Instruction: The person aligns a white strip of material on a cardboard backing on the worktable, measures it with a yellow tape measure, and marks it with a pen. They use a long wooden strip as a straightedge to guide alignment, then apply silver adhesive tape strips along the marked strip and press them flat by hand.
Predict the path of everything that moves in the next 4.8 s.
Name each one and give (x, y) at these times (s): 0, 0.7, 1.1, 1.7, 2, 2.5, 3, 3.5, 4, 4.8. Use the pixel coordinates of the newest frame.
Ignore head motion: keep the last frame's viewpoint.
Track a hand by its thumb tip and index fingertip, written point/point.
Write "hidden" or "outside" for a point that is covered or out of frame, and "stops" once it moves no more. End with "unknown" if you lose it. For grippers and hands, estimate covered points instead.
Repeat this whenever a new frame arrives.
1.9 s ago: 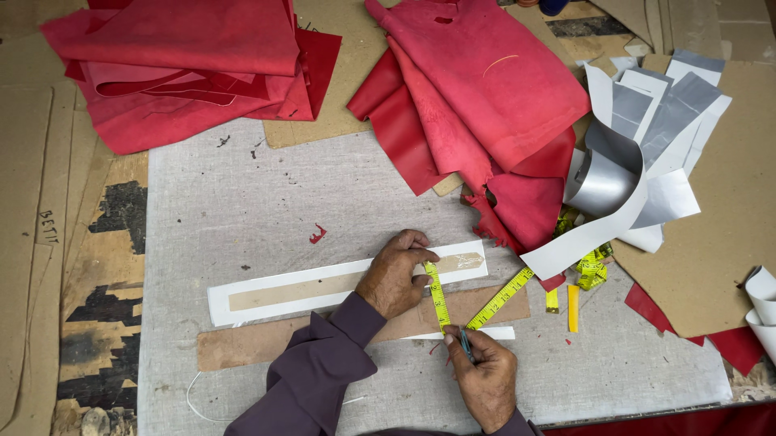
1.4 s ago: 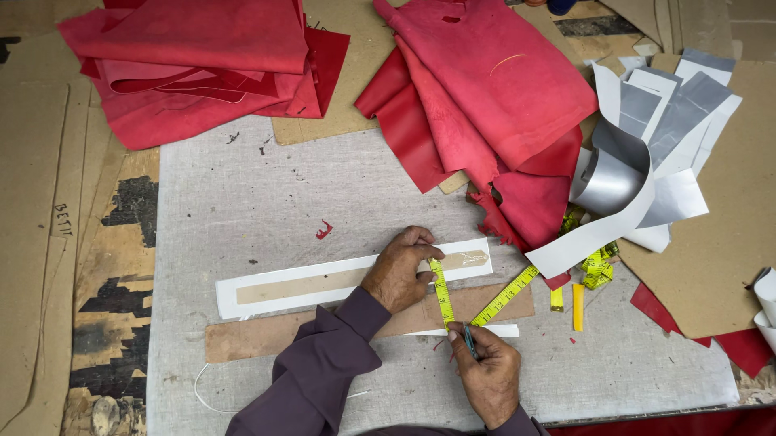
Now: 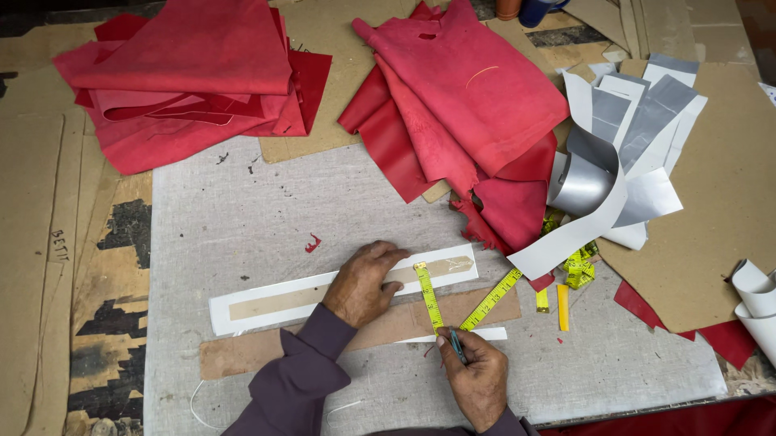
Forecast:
yellow tape measure: (496, 294) (523, 278) (529, 279) (532, 281) (532, 281) (534, 269) (541, 267) (543, 260) (544, 260) (546, 266)
narrow beige cardboard template strip: (339, 288) (371, 270) (360, 278) (348, 259) (326, 262) stops
flat white strip: (327, 296) (327, 296) (327, 296) (327, 296) (327, 296) (357, 276) (366, 275) (371, 267) (375, 266) (381, 270)
blue-handled cutting blade: (457, 346) (505, 322) (516, 325) (520, 327) (521, 326) (531, 313) (536, 313) (534, 300) (536, 304) (539, 308)
left hand: (398, 286)/(407, 253) (390, 249)/(388, 235) (411, 277)/(409, 256) (391, 247)/(386, 246) (456, 270)/(455, 234) (479, 269)/(484, 229) (493, 258)/(503, 239) (494, 247)/(502, 237) (491, 243)/(500, 206) (495, 258)/(499, 213)
right hand: (440, 343)/(440, 333) (487, 316)/(487, 307) (498, 317)/(497, 307) (502, 320)/(502, 310) (502, 319)/(502, 308) (512, 306)/(511, 295) (516, 305)/(514, 295) (516, 295)/(514, 285) (518, 297)/(515, 288) (520, 302)/(520, 291)

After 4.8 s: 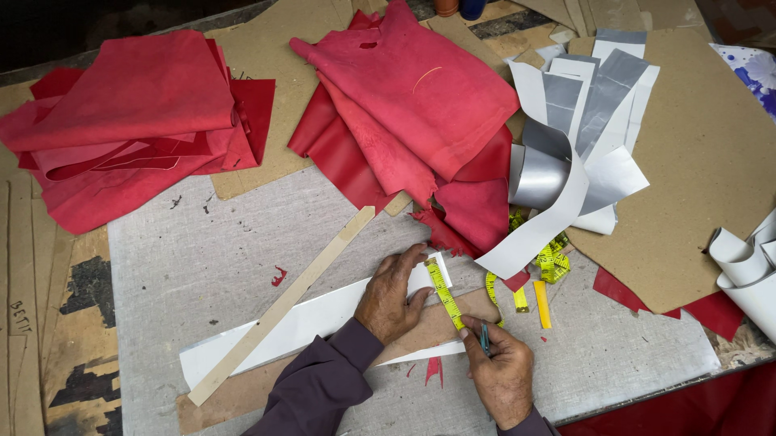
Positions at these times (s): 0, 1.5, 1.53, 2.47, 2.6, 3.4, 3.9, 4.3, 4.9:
yellow tape measure: (491, 288) (488, 289) (489, 289) (534, 250) stops
flat white strip: (314, 317) (309, 317) (309, 317) (285, 321) (278, 323) (271, 310) (270, 314) (266, 316) (279, 309)
blue-handled cutting blade: (485, 340) (476, 342) (476, 342) (403, 313) (379, 294) (350, 267) (342, 269) (346, 257) (352, 244)
left hand: (427, 293)/(422, 244) (433, 296)/(431, 269) (433, 296)/(431, 270) (241, 328)/(217, 294) (227, 329)/(213, 302) (94, 376)/(81, 343) (97, 366)/(94, 350) (97, 363)/(90, 349) (101, 351)/(101, 341)
right hand: (463, 336)/(464, 322) (453, 337)/(452, 323) (454, 337)/(453, 323) (394, 308)/(390, 279) (361, 305)/(359, 266) (340, 283)/(333, 257) (335, 287)/(329, 265) (334, 275)/(327, 252) (341, 256)/(338, 249)

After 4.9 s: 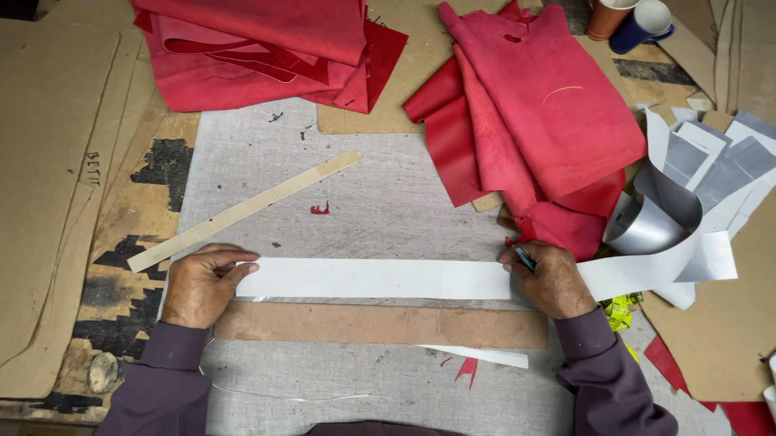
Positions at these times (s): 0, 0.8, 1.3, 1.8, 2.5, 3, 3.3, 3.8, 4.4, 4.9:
flat white strip: (375, 279) (379, 268) (377, 243) stops
long wooden straightedge: (381, 325) (381, 325) (388, 314) (369, 320) (371, 299) (381, 260) (380, 255) (378, 252) (385, 251) (385, 244)
blue-handled cutting blade: (525, 259) (519, 249) (520, 293) (502, 340) (545, 274) (521, 226) (510, 218) (507, 219) (507, 228) (502, 242)
left hand: (255, 269)/(255, 258) (227, 250)/(234, 240) (217, 303)/(217, 274) (230, 342)/(237, 294) (240, 302)/(241, 253) (249, 262)/(255, 214) (254, 253)/(260, 207) (257, 248)/(264, 203) (260, 244)/(268, 202) (228, 235)/(233, 205)
right hand: (508, 265)/(506, 257) (500, 258)/(497, 250) (491, 302)/(492, 278) (484, 344)/(474, 302) (511, 275)/(507, 259) (485, 254)/(492, 211) (480, 245)/(486, 203) (480, 242)/(486, 201) (483, 244)/(488, 206) (468, 245)/(476, 211)

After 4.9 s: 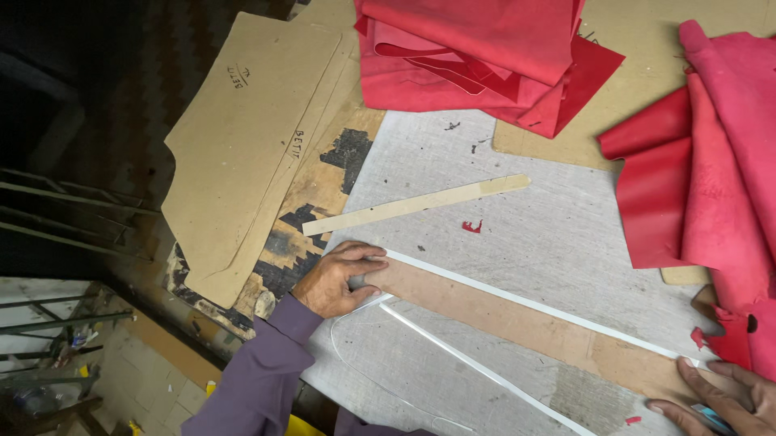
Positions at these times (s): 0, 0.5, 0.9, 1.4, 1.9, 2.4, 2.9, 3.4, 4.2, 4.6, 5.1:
long wooden straightedge: (521, 325) (518, 334) (508, 344) (511, 346) (497, 340) (464, 316) (434, 288) (437, 279) (556, 285) (574, 288) (580, 318)
blue-handled cutting blade: (712, 419) (707, 433) outside outside outside hidden hidden hidden (641, 286) (726, 311) (703, 340)
left hand: (375, 295)/(387, 266) (367, 304)/(378, 278) (370, 318)/(383, 290) (368, 318)/(389, 295) (399, 324)/(405, 306) (363, 301)/(366, 284) (339, 279)/(338, 272) (361, 274)/(362, 259) (552, 308)/(554, 282) (571, 310)/(570, 284) (574, 341)/(578, 312)
right hand: (650, 395)/(677, 356) (647, 415)/(677, 369) outside/(697, 402) outside/(701, 404) (654, 431)/(680, 400) (405, 287)/(384, 262) (322, 234)/(314, 220) (451, 266)/(444, 255) (664, 303)/(651, 288) (753, 328)/(740, 310) outside

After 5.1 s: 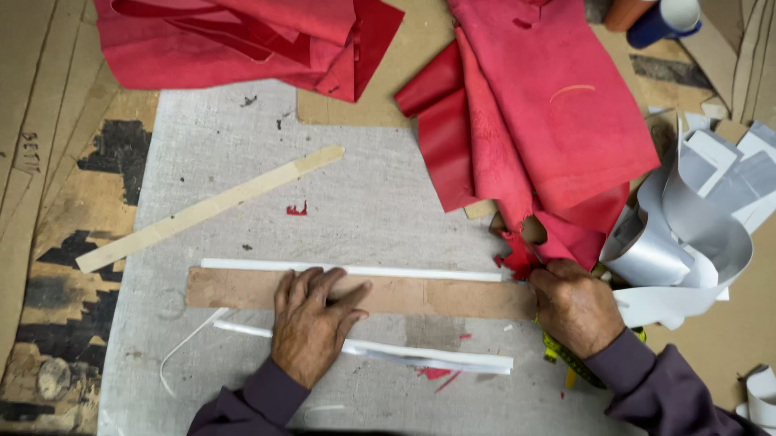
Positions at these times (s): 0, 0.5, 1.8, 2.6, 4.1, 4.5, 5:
narrow beige cardboard template strip: (212, 206) (212, 206) (212, 206) (212, 206) (386, 337) (374, 313) (364, 310)
flat white strip: (355, 270) (350, 300) (319, 382) stops
long wooden straightedge: (370, 294) (367, 409) outside outside (336, 418) stops
blue-handled cutting blade: (457, 282) (439, 319) hidden (482, 428) (491, 405) (513, 379) (509, 359)
curled roll of silver-white tape: (655, 258) (623, 330) stops
left hand: (365, 319)/(365, 291) outside/(373, 433) outside/(276, 385) outside/(136, 420) (212, 404)/(234, 389) (226, 376)/(246, 356) (204, 351)/(209, 341)
right hand: (540, 289)/(533, 280) (429, 333)/(432, 302) outside outside/(462, 393) (474, 388)/(454, 372) (476, 366)/(469, 353) (468, 355)/(470, 344)

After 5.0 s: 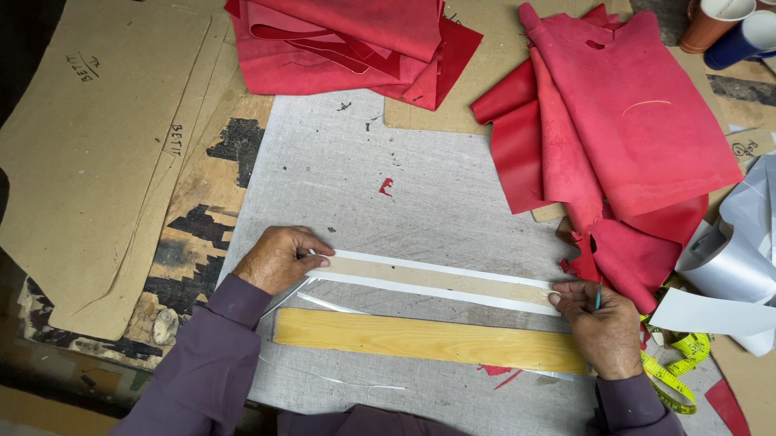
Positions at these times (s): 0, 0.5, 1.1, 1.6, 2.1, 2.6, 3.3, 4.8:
narrow beige cardboard template strip: (436, 280) (435, 282) (434, 290) (430, 291) (425, 291) (427, 291) (419, 210) (419, 210)
long wooden straightedge: (429, 339) (429, 339) (429, 339) (429, 339) (429, 339) (429, 339) (420, 344) (414, 280)
blue-handled cutting blade: (598, 302) (589, 297) (600, 306) (596, 303) (587, 302) (589, 303) (546, 356) (552, 322)
left hand: (328, 263)/(331, 257) (325, 263)/(325, 259) (322, 273)/(323, 268) (317, 271)/(318, 267) (311, 270)/(312, 266) (314, 271)/(314, 267) (289, 350)/(305, 312) (286, 287)/(295, 264)
right hand: (555, 297)/(557, 289) (551, 299)/(560, 295) (558, 308)/(565, 303) (556, 308)/(564, 304) (548, 306)/(554, 303) (550, 309)/(556, 305) (519, 375)/(523, 328) (529, 324)/(524, 297)

